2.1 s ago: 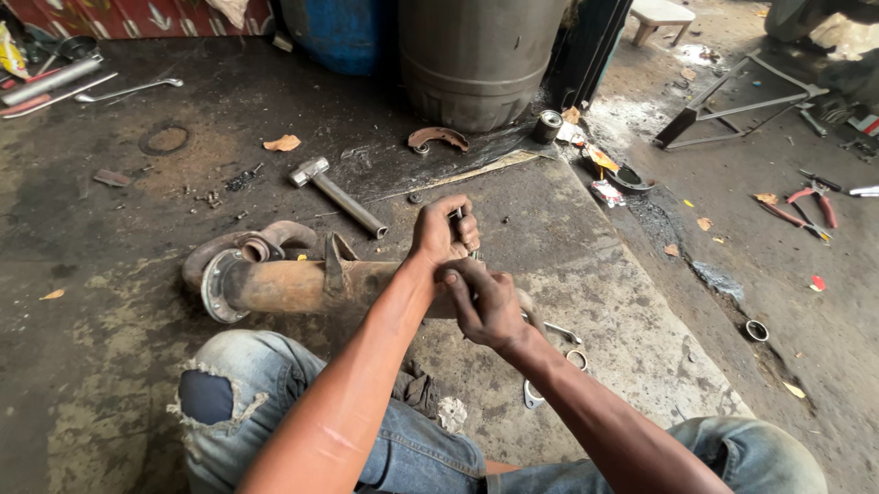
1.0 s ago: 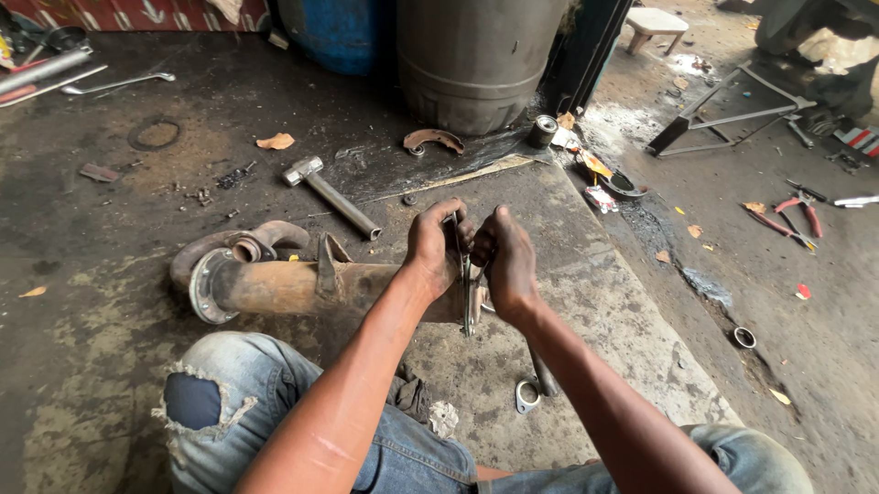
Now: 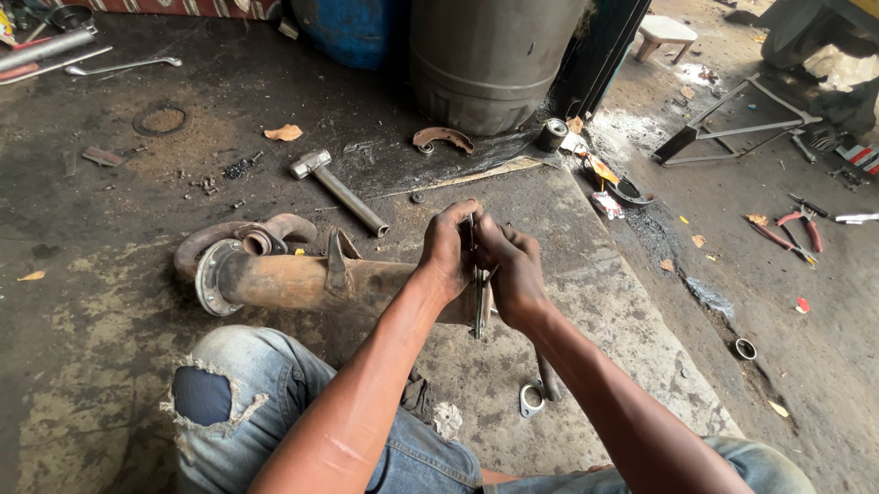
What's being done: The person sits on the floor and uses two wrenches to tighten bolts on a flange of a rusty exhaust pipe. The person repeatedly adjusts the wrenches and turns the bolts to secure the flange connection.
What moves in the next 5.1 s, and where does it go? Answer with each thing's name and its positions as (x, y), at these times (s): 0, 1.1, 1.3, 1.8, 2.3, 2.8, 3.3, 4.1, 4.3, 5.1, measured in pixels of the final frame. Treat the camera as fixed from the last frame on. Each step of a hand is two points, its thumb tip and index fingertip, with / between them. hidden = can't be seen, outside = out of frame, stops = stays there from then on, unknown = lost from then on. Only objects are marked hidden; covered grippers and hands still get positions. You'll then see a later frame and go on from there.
silver combination wrench: (475, 250) (466, 246) (466, 258) (459, 285) (432, 242) (462, 235) (468, 243) (481, 243) (480, 248) (478, 256)
dark steel wrench: (489, 272) (477, 254) (475, 258) (476, 254) (477, 249) (478, 245) (477, 249) hidden hidden hidden
left hand: (471, 203)/(477, 222) (467, 212)/(473, 215) (468, 222)/(463, 245) (471, 292)/(471, 298) (440, 238)/(449, 243) (462, 227)/(472, 229) (467, 227)/(475, 234) (479, 238)/(485, 241) (483, 231)/(468, 253) (460, 226)/(470, 251)
right hand: (482, 229)/(484, 253) (484, 209)/(472, 215) (484, 207)/(480, 220) (480, 211)/(483, 218) (480, 204)/(478, 220) (484, 205)/(483, 222) (483, 205)/(481, 220) (491, 202)/(486, 225) (486, 204)/(481, 221) (480, 208)/(479, 228)

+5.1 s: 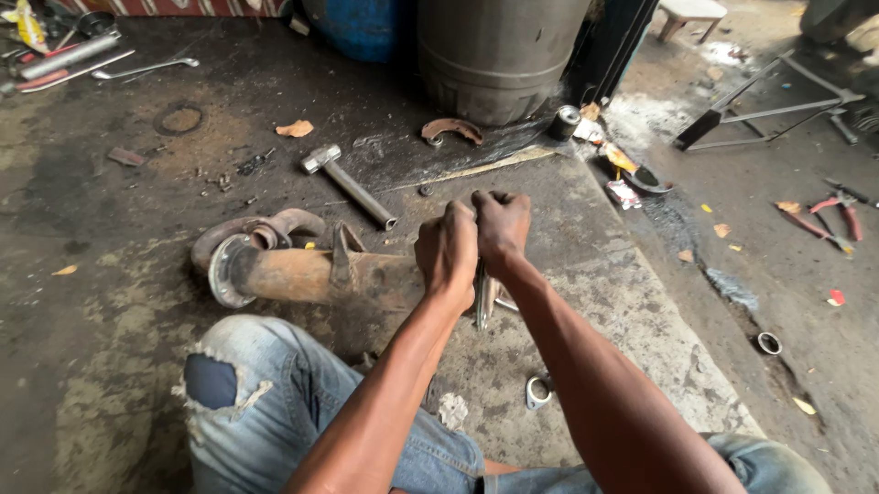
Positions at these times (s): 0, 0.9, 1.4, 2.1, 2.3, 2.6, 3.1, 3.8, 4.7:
silver combination wrench: (477, 247) (438, 255) (468, 225) (471, 233) (473, 230) (471, 235) (471, 238) (459, 297) (467, 223)
left hand: (459, 217)/(468, 242) (451, 257)/(455, 255) (448, 236)/(471, 219) (453, 240)/(474, 225) (455, 243)/(473, 215) (469, 205)/(471, 223) (467, 207)/(468, 219) (473, 303)/(465, 300) (466, 221)/(456, 226)
right hand: (481, 199)/(480, 219) (478, 192)/(481, 208) (479, 191)/(475, 211) (482, 187)/(485, 201) (481, 192)/(480, 212) (479, 195)/(485, 205) (481, 199)/(474, 213) (476, 203)/(479, 222) (479, 195)/(474, 214)

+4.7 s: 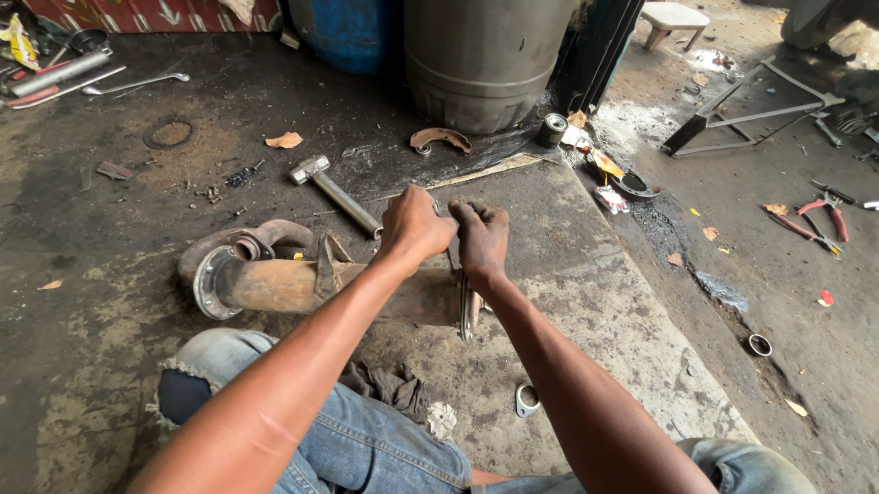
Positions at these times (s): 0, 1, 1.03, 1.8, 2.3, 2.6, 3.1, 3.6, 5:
silver combination wrench: (445, 231) (452, 236) (452, 236) (454, 249) (446, 265) (434, 282) (430, 259) (452, 246) (438, 280)
left hand: (444, 229)/(434, 234) (445, 234)/(453, 205) (447, 233)/(454, 204) (453, 232)/(445, 225) (443, 235)/(447, 248) (436, 262)/(440, 275) (436, 259)/(433, 251) (440, 240)/(455, 228) (426, 241)/(438, 269)
right hand: (457, 203)/(453, 222) (460, 198)/(450, 213) (460, 197)/(450, 213) (469, 198)/(468, 220) (462, 203)/(461, 228) (457, 198)/(458, 218) (463, 199)/(463, 229) (461, 199)/(452, 222) (459, 216)/(465, 236)

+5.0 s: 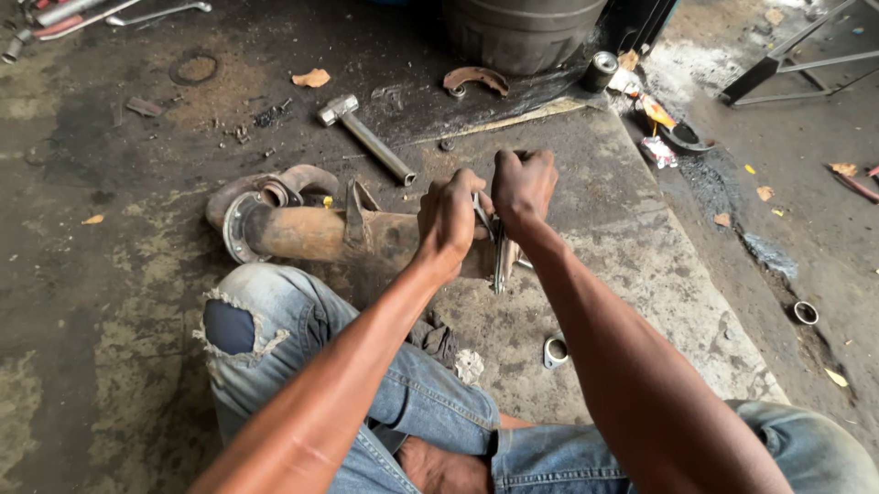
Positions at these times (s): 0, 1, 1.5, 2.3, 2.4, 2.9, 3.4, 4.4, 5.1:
silver combination wrench: (483, 218) (487, 174) (493, 179) (495, 207) (496, 212) (490, 240) (472, 195) (490, 198) (504, 189)
dark steel wrench: (499, 233) hidden hidden hidden hidden hidden hidden hidden (511, 194)
left hand: (473, 177)/(484, 207) (488, 182)/(494, 173) (487, 175)/(499, 175) (481, 150)/(485, 185) (481, 155)/(484, 189) (485, 204)/(493, 230) (480, 187)/(474, 183) (481, 180)/(495, 157) (494, 147)/(502, 159)
right hand: (506, 154)/(510, 176) (503, 136)/(502, 170) (509, 135)/(505, 161) (510, 143)/(510, 162) (507, 146)/(507, 162) (506, 149)/(510, 181) (506, 136)/(507, 174) (511, 134)/(500, 157) (524, 140)/(516, 150)

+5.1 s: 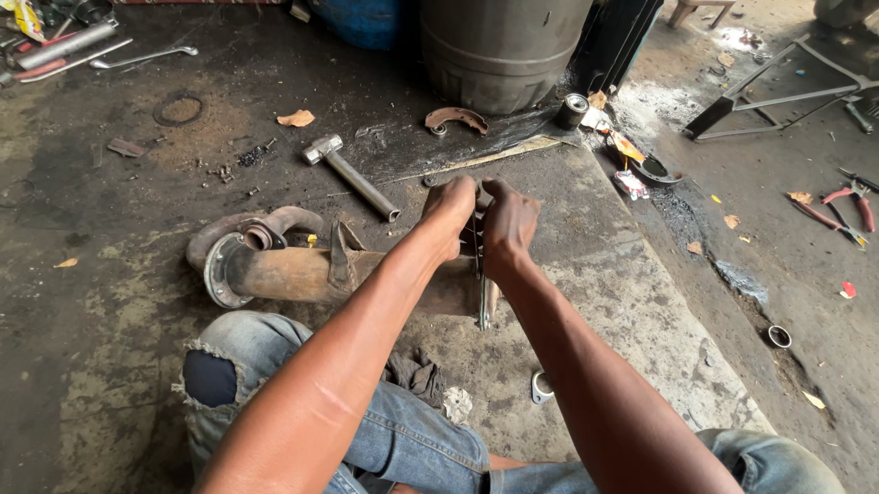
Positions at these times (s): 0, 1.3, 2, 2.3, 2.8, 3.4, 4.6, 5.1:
silver combination wrench: (477, 231) (460, 263) (453, 220) (463, 217) (467, 223) (469, 222) hidden (465, 232)
left hand: (465, 191)/(474, 201) (442, 231)/(449, 259) (456, 217)/(458, 212) (458, 222)/(470, 209) (445, 228)/(464, 206) (467, 192)/(462, 203) (466, 189)/(470, 202) (463, 207)/(455, 216)

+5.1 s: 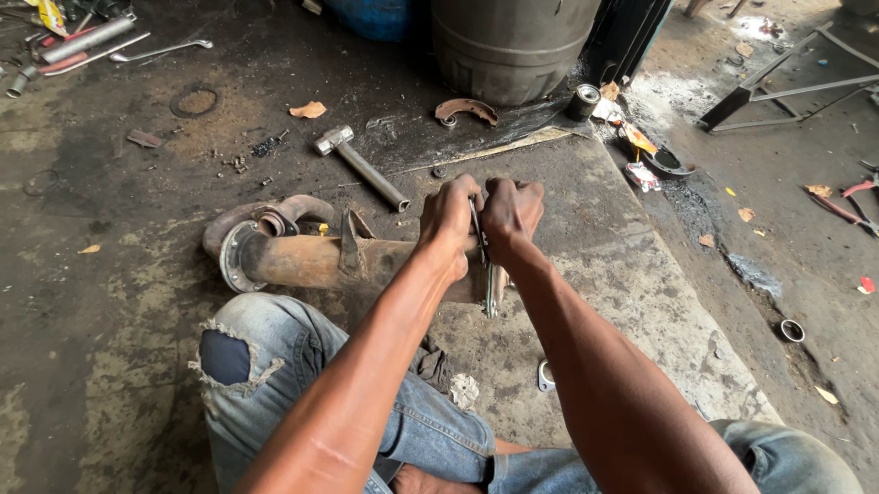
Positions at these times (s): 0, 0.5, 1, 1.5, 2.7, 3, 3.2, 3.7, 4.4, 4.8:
silver combination wrench: (477, 222) (472, 243) (472, 256) (455, 217) (477, 209) (480, 222) (472, 223) (478, 229) (480, 246) (477, 249)
left hand: (475, 197)/(467, 207) (468, 214)/(468, 234) (469, 232)/(471, 245) (463, 205)/(464, 198) (490, 191)/(485, 191) (493, 211)/(484, 208) (485, 216)/(480, 206) (493, 219)/(484, 214) (481, 219)/(490, 228) (471, 217)/(481, 241)
right hand: (496, 187)/(499, 202) (494, 185)/(498, 200) (495, 177)/(499, 202) (496, 172)/(497, 204) (499, 169)/(489, 200) (498, 171)/(493, 205) (497, 169)/(496, 208) (497, 171)/(492, 205) (496, 174)/(493, 207) (489, 177)/(493, 201)

